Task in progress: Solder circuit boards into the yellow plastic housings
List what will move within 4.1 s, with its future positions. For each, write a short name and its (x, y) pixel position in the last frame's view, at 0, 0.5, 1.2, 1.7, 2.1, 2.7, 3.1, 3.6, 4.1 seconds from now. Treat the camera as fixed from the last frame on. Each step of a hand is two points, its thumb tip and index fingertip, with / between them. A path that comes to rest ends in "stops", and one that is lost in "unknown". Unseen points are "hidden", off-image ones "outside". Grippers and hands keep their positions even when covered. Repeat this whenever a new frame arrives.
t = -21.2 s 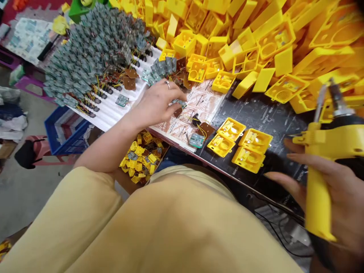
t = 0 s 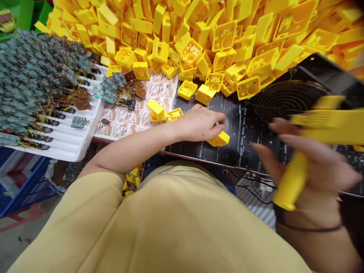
yellow soldering gun: (313, 136) (236, 117) (220, 121) (220, 126) (227, 115) (240, 94) (238, 96) (235, 98) (235, 100)
yellow plastic housing: (220, 139) (217, 129) (211, 140) (214, 144) stops
yellow plastic housing: hidden (187, 134) (199, 133) (200, 138) (196, 139) stops
yellow plastic housing: (175, 115) (175, 112) (179, 119) (180, 133) stops
yellow plastic housing: (155, 108) (155, 108) (155, 112) (155, 114) (156, 97) (191, 110) (200, 113) (180, 110) (197, 115)
yellow plastic housing: (205, 94) (205, 94) (205, 94) (205, 94) (205, 94) (215, 118) (216, 119) (217, 120) (214, 123)
left hand: (221, 125)/(216, 126) (178, 133)/(191, 129) (185, 126)/(182, 112) (159, 123)/(160, 96) (163, 112)/(169, 89) (186, 112)/(194, 108) (200, 102)/(205, 98) (178, 98)/(177, 98) (177, 108)/(179, 100)
right hand: (240, 149)/(262, 132) (211, 141)/(219, 128) (200, 143)/(204, 131) (200, 148)/(203, 133) unknown

